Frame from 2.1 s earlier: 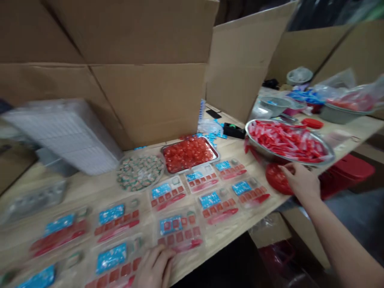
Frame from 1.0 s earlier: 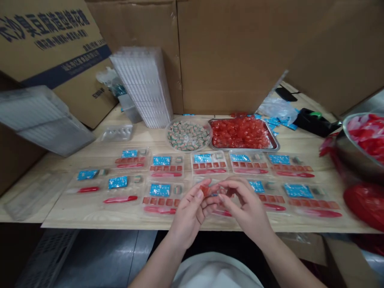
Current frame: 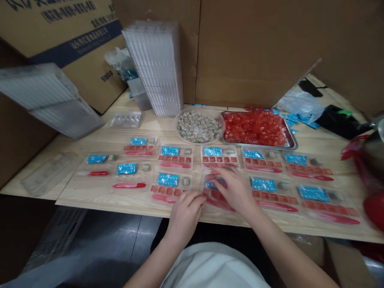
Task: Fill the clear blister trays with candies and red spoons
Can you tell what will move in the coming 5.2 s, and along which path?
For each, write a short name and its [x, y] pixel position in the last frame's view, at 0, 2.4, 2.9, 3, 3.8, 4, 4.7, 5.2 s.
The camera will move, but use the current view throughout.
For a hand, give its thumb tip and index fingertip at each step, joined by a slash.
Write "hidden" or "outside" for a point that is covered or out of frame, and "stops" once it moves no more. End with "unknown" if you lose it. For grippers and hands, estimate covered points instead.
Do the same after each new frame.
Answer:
small clear candy insert: hidden hidden hidden hidden hidden hidden [194, 173] [220, 186]
left hand: [200, 205]/[207, 200] [104, 171]/[97, 163] [109, 148]/[111, 147] [118, 138]/[116, 134] [93, 173]/[93, 167] [93, 171]/[93, 165] [196, 173]/[193, 161] [217, 183]/[208, 172]

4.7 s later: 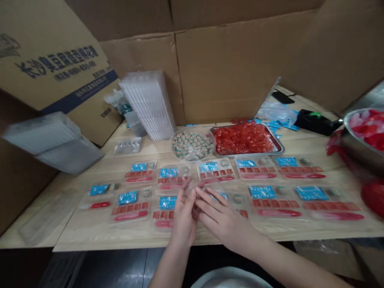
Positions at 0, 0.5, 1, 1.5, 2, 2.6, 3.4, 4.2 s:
small clear candy insert: [193, 192] [221, 201] [225, 199] stops
red wrapped candy: hidden hidden hidden [236, 199] [232, 200] [233, 215] [241, 217] [235, 193]
left hand: [193, 191]/[189, 180] [215, 199]/[206, 189] [221, 218]/[228, 206] [234, 206]/[235, 205] [229, 205]/[232, 206] [230, 218]/[232, 220] [236, 213]/[235, 219] [225, 224]/[229, 225]
right hand: [207, 219]/[197, 217] [245, 193]/[238, 190] [248, 145]/[243, 144] [238, 202]/[234, 196] [237, 206]/[235, 204] [241, 140]/[243, 136] [247, 219]/[235, 212] [243, 154]/[240, 153]

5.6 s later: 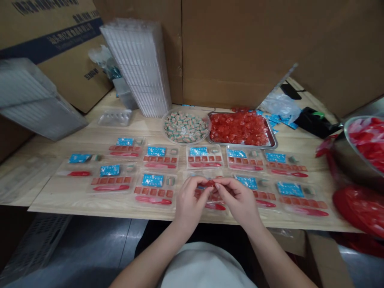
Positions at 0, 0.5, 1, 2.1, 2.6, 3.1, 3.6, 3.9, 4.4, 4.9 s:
red wrapped candy: [211, 184] [222, 186] [229, 192] [231, 180] hidden hidden hidden hidden hidden hidden
left hand: [210, 188]/[209, 184] [223, 189]/[213, 185] [227, 189]/[223, 193] [210, 202]/[206, 203] [202, 205]/[209, 205] [202, 205]/[209, 205] [203, 205]/[207, 205] [202, 204]/[207, 205] stops
right hand: [216, 187]/[211, 186] outside [241, 203]/[233, 189] [234, 185]/[231, 179] [216, 180]/[216, 177] [217, 149]/[215, 155] [206, 176]/[208, 180] [223, 149]/[220, 151] [238, 136]/[238, 135] [230, 141]/[230, 140]

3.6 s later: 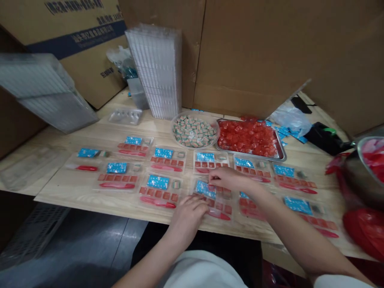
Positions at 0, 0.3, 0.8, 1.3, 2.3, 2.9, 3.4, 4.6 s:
red wrapped candy: hidden hidden hidden hidden [242, 199] [227, 193] hidden hidden
left hand: [208, 213]/[211, 213] [206, 211]/[212, 214] [207, 211]/[213, 213] [204, 212]/[212, 213] [247, 202]/[242, 191] [216, 208]/[215, 207] [202, 211]/[209, 212] [204, 211]/[206, 213]
right hand: [211, 183]/[213, 187] [230, 157]/[227, 158] [247, 145]/[246, 145] [238, 149]/[237, 148] [376, 218]/outside [232, 197]/[225, 190] [208, 182]/[206, 180] [202, 179]/[203, 182]

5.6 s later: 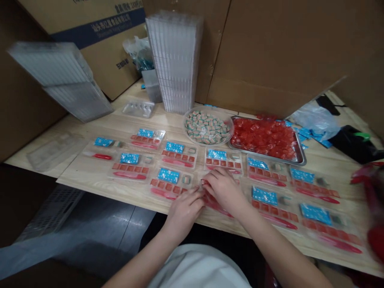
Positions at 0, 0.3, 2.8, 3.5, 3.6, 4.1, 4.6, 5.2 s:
clear blister tray with blue packet and red spoon: [104, 148] [104, 148] [108, 146] [94, 146] [90, 146] [120, 165] [121, 167] [144, 133]
small clear candy insert: hidden hidden [108, 149] [94, 148] [89, 147] [120, 167] [121, 169] [143, 135]
left hand: [202, 207]/[206, 206] [202, 206]/[205, 206] [95, 142]/[88, 142] [89, 142]/[87, 146] [84, 141]/[82, 145] [109, 165]/[110, 165] [110, 166]/[114, 164] [134, 128]/[136, 135]
right hand: [206, 184]/[204, 184] [204, 185]/[203, 185] [160, 184]/[158, 183] [100, 148]/[102, 142] [96, 146]/[99, 140] [130, 175]/[130, 167] [134, 170]/[135, 165] [151, 137]/[159, 132]

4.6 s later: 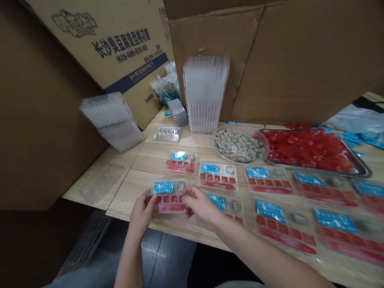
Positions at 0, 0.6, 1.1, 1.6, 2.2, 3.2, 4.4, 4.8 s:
clear blister tray with blue packet and red spoon: [168, 196] [180, 159] [189, 157] [213, 171] [215, 196] [218, 208] [222, 207] [222, 207]
clear blister tray with blue packet and red spoon: [284, 226] [284, 226] [284, 226] [284, 226] [284, 226] [283, 226] [278, 260] [352, 268]
small clear candy insert: [168, 199] [178, 161] [188, 161] [212, 173] [211, 201] [213, 209] [207, 211] [207, 211]
left hand: [156, 196]/[156, 193] [172, 155]/[171, 161] [181, 157]/[178, 159] [204, 168]/[205, 173] [204, 193]/[200, 192] [266, 247]/[254, 212] [290, 282]/[333, 286] outside
right hand: [183, 200]/[182, 194] [190, 162]/[194, 156] [207, 164]/[210, 154] [231, 174]/[232, 168] [244, 206]/[239, 186] [344, 276]/[323, 245] outside outside

